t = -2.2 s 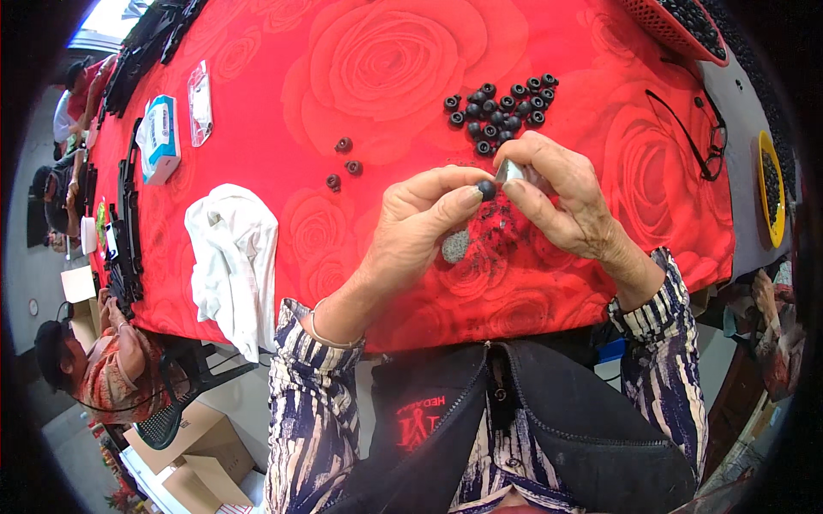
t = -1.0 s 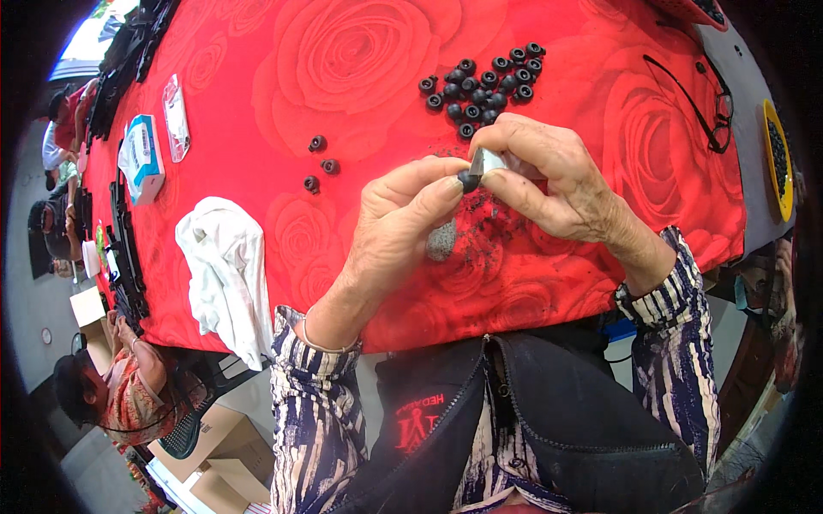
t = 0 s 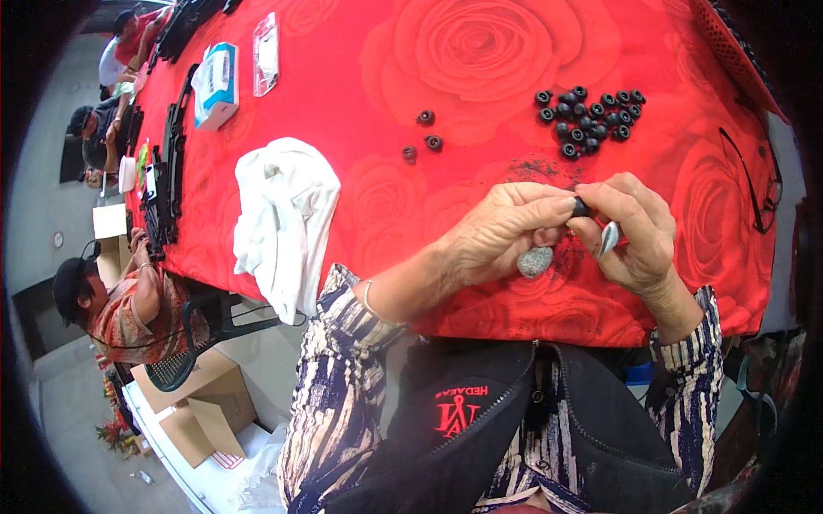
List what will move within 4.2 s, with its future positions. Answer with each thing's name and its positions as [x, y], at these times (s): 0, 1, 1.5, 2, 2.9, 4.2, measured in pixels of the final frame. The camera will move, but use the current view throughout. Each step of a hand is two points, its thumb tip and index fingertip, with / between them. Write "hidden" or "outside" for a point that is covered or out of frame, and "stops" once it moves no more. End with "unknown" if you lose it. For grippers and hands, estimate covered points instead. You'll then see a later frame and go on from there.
small blade with white wrapped handle: [608, 238] [631, 146] [625, 131] [621, 130] [605, 209] [613, 238]
round black plastic cap: [580, 207] [410, 103] stops
round black plastic cap: [570, 150] [570, 150] [570, 150] [553, 130] [588, 186] [584, 204]
left hand: [559, 198]/[574, 210] [412, 98]/[398, 94] [526, 136]/[522, 122] [538, 134]/[536, 123] [566, 175]/[578, 167] [562, 194]/[575, 190]
right hand: [573, 222]/[586, 192] [606, 134]/[616, 128] [602, 118]/[608, 123] [597, 121]/[605, 126] [580, 195]/[583, 162] [575, 219]/[583, 188]

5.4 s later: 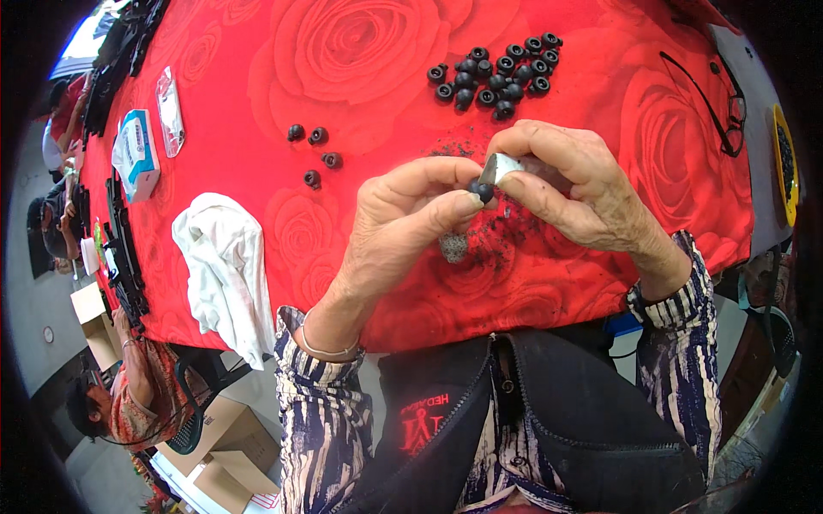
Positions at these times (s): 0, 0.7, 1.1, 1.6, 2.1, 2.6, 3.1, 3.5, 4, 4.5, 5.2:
small blade with white wrapped handle: [500, 167] [496, 172] [501, 173] [500, 166] [503, 173] [516, 137] [503, 153] [501, 156] [521, 164] [519, 194] [518, 191]
round black plastic cap: [482, 191] [482, 193] [487, 194] [486, 187] [491, 191] [475, 165] [482, 172] [481, 175] [483, 175] [493, 198] [495, 174]
left hand: [470, 199]/[481, 174] [472, 200]/[481, 174] [471, 196]/[491, 178] [470, 185]/[488, 172] [476, 186]/[493, 173] [452, 162]/[474, 148] [462, 174]/[481, 155] [461, 177]/[483, 158] [461, 175]/[482, 161] [478, 197]/[499, 194] [469, 177]/[492, 166]
right hand: [506, 184]/[499, 157] [503, 185]/[493, 164] [506, 180]/[496, 166] [507, 180]/[495, 161] [510, 184]/[501, 168] [518, 152]/[509, 138] [511, 165]/[501, 150] [507, 167]/[501, 153] [505, 182]/[496, 152] [506, 226]/[495, 185] [502, 195]/[494, 170]

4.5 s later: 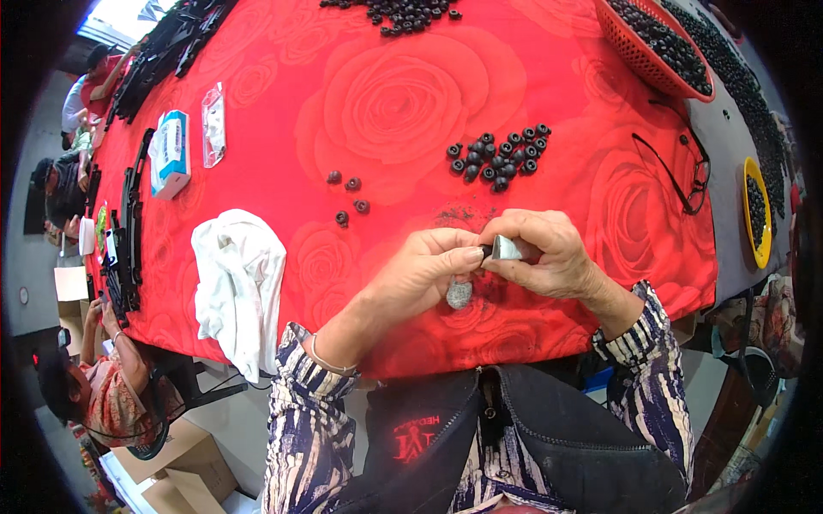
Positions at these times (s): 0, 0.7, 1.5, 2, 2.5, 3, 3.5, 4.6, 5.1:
small blade with white wrapped handle: [505, 249] [505, 248] [518, 211] [521, 200] [681, 402] outside [719, 464] [531, 171] [506, 210]
round black plastic cap: [485, 252] [488, 234] [487, 231] [483, 236] [475, 239] [478, 233] [467, 234] [476, 213] [466, 223]
left hand: [474, 249]/[490, 250] [468, 234]/[486, 228] [475, 231]/[489, 223] [466, 233]/[481, 228] [461, 236]/[472, 230] [461, 229]/[473, 225] [452, 229]/[465, 224] [470, 223]/[474, 201] [447, 227]/[467, 213]
right hand: [494, 274]/[488, 241] [492, 251]/[489, 229] [502, 222]/[507, 199] [506, 211]/[515, 189] [637, 373]/[643, 368] unknown

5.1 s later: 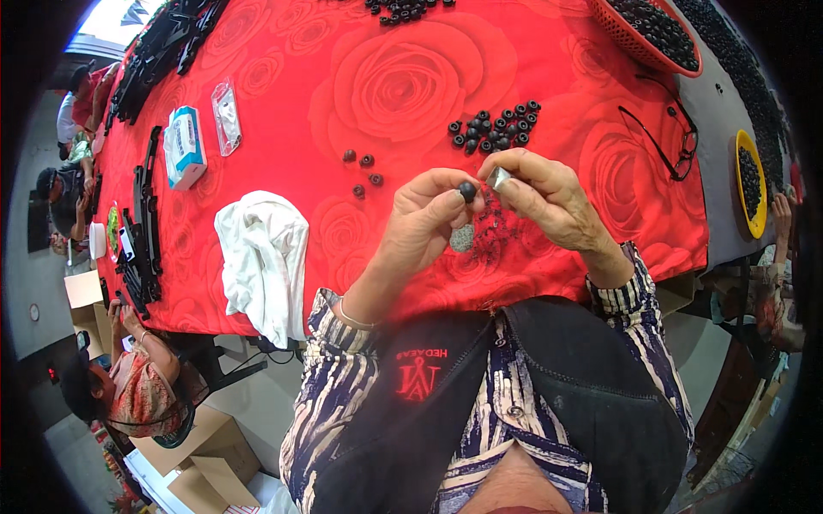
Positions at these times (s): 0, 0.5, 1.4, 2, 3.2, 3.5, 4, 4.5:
small blade with white wrapped handle: [500, 179] [512, 207] [513, 249] [515, 198] [512, 235] [514, 245] [500, 183] [490, 187]
round black plastic cap: [467, 190] [477, 197] [483, 214] [479, 197] [481, 214] [481, 209] [474, 203] [474, 198]
left hand: [451, 195]/[467, 182] [462, 197]/[474, 182] [465, 210]/[487, 202] [480, 208]/[475, 185] [469, 206]/[487, 203] [464, 208]/[485, 201] [462, 200]/[478, 193] [458, 197]/[474, 185]
right hand: [503, 184]/[486, 175] [495, 213]/[487, 182] [490, 229]/[493, 206] [489, 212]/[494, 182] [490, 232]/[477, 195] [489, 225]/[485, 198] [501, 198]/[490, 178] [493, 202]/[488, 182]

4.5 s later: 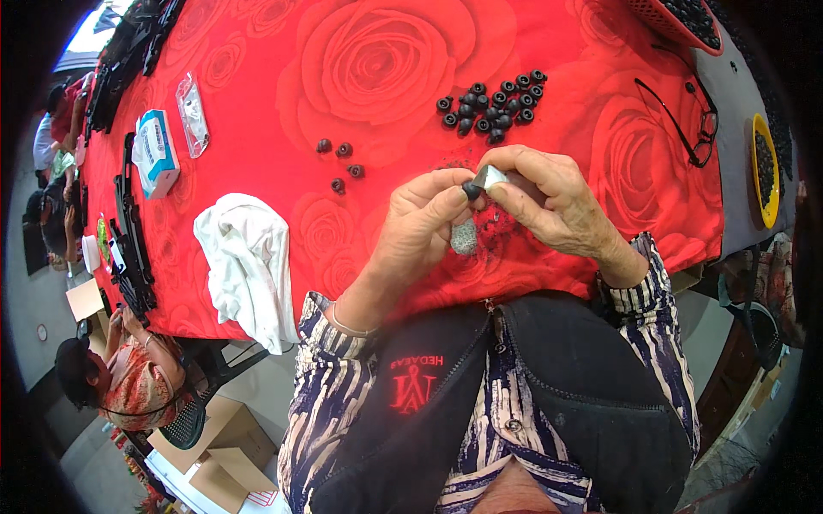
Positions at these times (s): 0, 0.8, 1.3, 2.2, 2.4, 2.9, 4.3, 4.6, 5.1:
small blade with white wrapped handle: [490, 177] [488, 173] [488, 169] [493, 170] [493, 170] [489, 170] [482, 157] [518, 108] [516, 146]
round black plastic cap: [471, 190] [470, 183] [470, 180] [473, 187] [474, 185] [474, 181] [319, 159] stops
round black plastic cap: [449, 121] [449, 121] [449, 121] [449, 121] [449, 121] [449, 121] [449, 121] [449, 121] [478, 147]
left hand: [452, 190]/[471, 174] [453, 183]/[471, 168] [453, 181]/[471, 167] [456, 185]/[476, 171] [455, 186]/[475, 169] [458, 182]/[473, 167] [472, 164]/[468, 160] [440, 134]/[430, 123] [463, 153]/[470, 144]
right hand: [493, 195]/[486, 171] [493, 191]/[486, 169] [493, 183]/[486, 164] [497, 184]/[491, 166] [496, 184]/[490, 165] [495, 182]/[488, 166] [490, 168]/[486, 143] [520, 120]/[519, 97] [503, 162]/[501, 130]

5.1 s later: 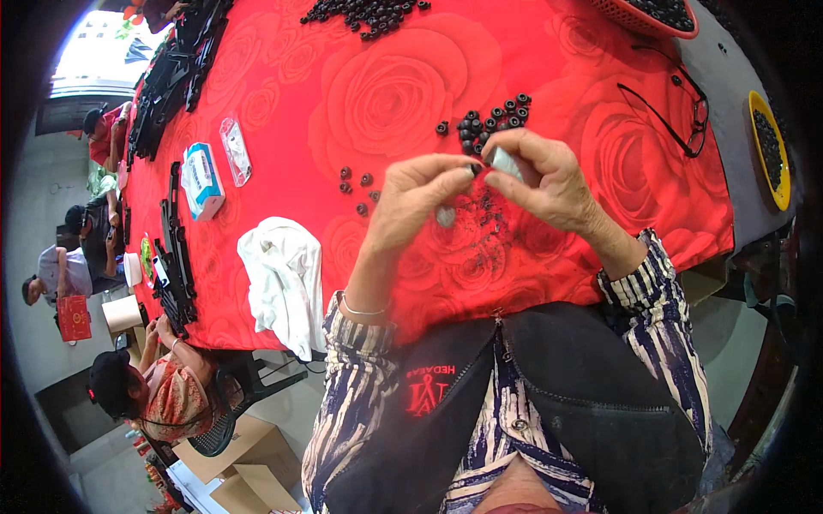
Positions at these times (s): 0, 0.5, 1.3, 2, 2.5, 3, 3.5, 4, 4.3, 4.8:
small blade with white wrapped handle: [504, 163] [487, 199] [513, 229] [494, 175] [492, 177] [492, 176] [489, 180] [489, 185] stops
round black plastic cap: [473, 168] [475, 192] [480, 208] [469, 195] [469, 196] [473, 196] [475, 197] stops
left hand: [461, 175]/[469, 167] [462, 190]/[473, 177] [465, 211]/[480, 196] [466, 206]/[468, 184] [466, 205]/[468, 187] [468, 205]/[471, 188] [469, 206]/[473, 188] [466, 203]/[476, 189] stops
right hand: [494, 179]/[489, 151] [492, 204]/[484, 186] [500, 224]/[476, 189] [494, 188]/[484, 173] [497, 183]/[490, 176] [496, 179]/[491, 178] [493, 187]/[490, 183] [492, 189]/[491, 187] stops

